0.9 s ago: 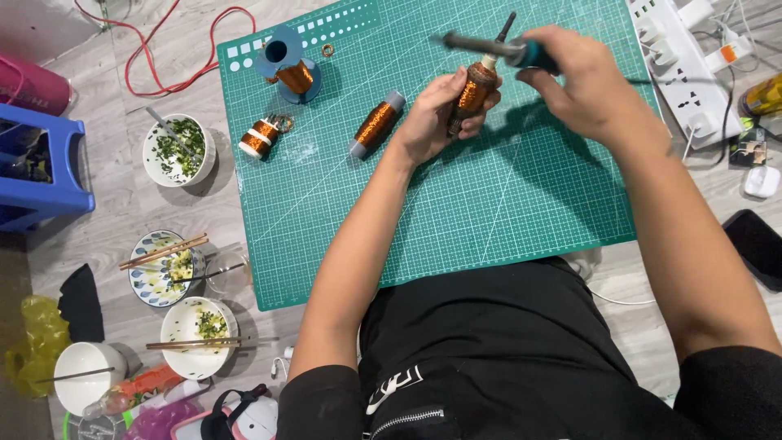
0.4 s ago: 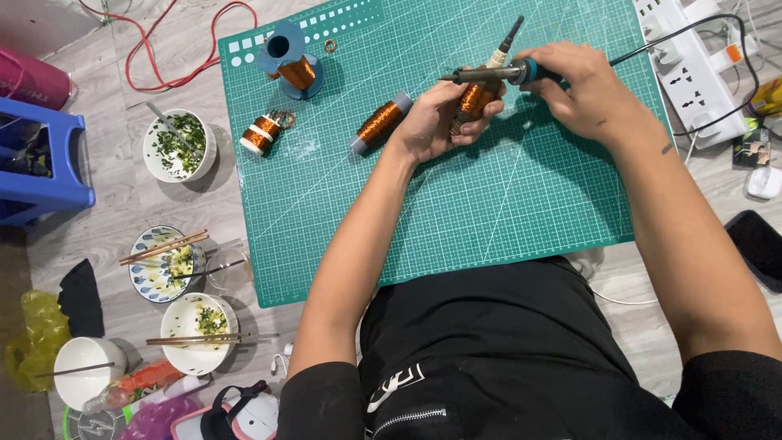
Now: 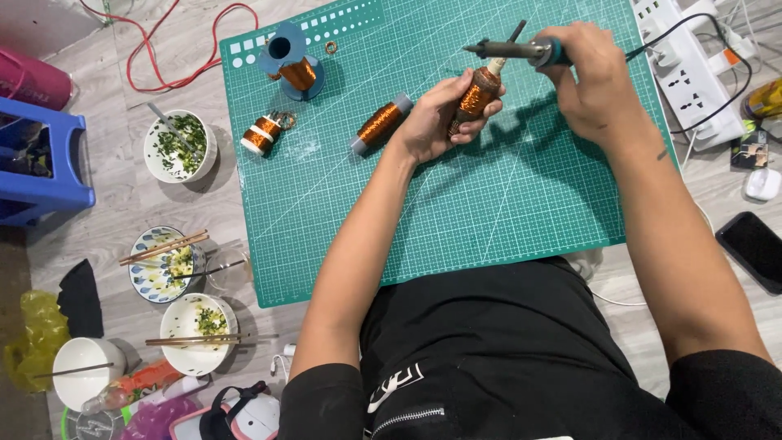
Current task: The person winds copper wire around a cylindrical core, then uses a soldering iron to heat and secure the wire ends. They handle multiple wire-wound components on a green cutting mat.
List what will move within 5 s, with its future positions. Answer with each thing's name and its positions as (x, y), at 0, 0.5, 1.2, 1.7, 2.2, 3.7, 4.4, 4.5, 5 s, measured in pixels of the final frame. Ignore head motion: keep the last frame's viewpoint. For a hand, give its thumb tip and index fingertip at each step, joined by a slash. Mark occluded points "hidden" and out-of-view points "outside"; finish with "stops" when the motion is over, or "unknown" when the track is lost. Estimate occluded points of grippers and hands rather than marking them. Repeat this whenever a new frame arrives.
teal-handled soldering iron: (550, 51) (535, 69) (529, 71) (527, 73) (532, 70) (537, 9) stops
copper-wound rotor with black shaft: (480, 92) (480, 93) (474, 88) (475, 93) (480, 98) (514, 130) (524, 115) (525, 114) (542, 101)
gray tube wound with copper wire: (381, 125) (381, 125) (381, 125) (381, 125) (381, 125) (381, 124) (285, 79) (280, 74) (114, 96)
left hand: (471, 71)/(502, 91) (465, 67)/(501, 94) (461, 62)/(495, 89) (463, 67)/(496, 97) (470, 73)/(503, 105) (402, 128)/(372, 96) (303, 78)/(285, 53) (299, 75)/(291, 49) (125, 91)/(142, 82)
right hand: (542, 64)/(535, 43) (546, 80)/(527, 59) (530, 80)/(519, 62) (529, 84)/(512, 61) (537, 82)/(521, 58) (501, 162)/(487, 101) (522, 138)/(500, 92) (520, 136)/(505, 92) (547, 119)/(527, 75)

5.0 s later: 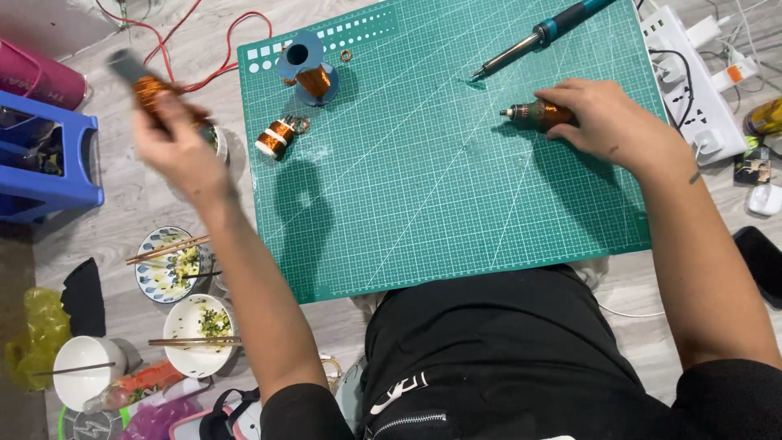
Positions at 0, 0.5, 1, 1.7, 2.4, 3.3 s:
copper-wound rotor with black shaft: (552, 115) (566, 101) stops
gray tube wound with copper wire: (152, 94) (235, 154) (414, 109) (407, 118) (427, 161) (433, 165)
left hand: (161, 90)/(175, 83) (253, 171)/(241, 129) (425, 124)/(421, 88) (410, 139)/(410, 112) (416, 181)/(427, 158) (429, 185)/(423, 158)
right hand: (557, 133)/(539, 90) (565, 149)/(543, 52) (428, 144)/(415, 131) (446, 140)/(426, 130) (440, 119)/(422, 124) (447, 121)/(429, 131)

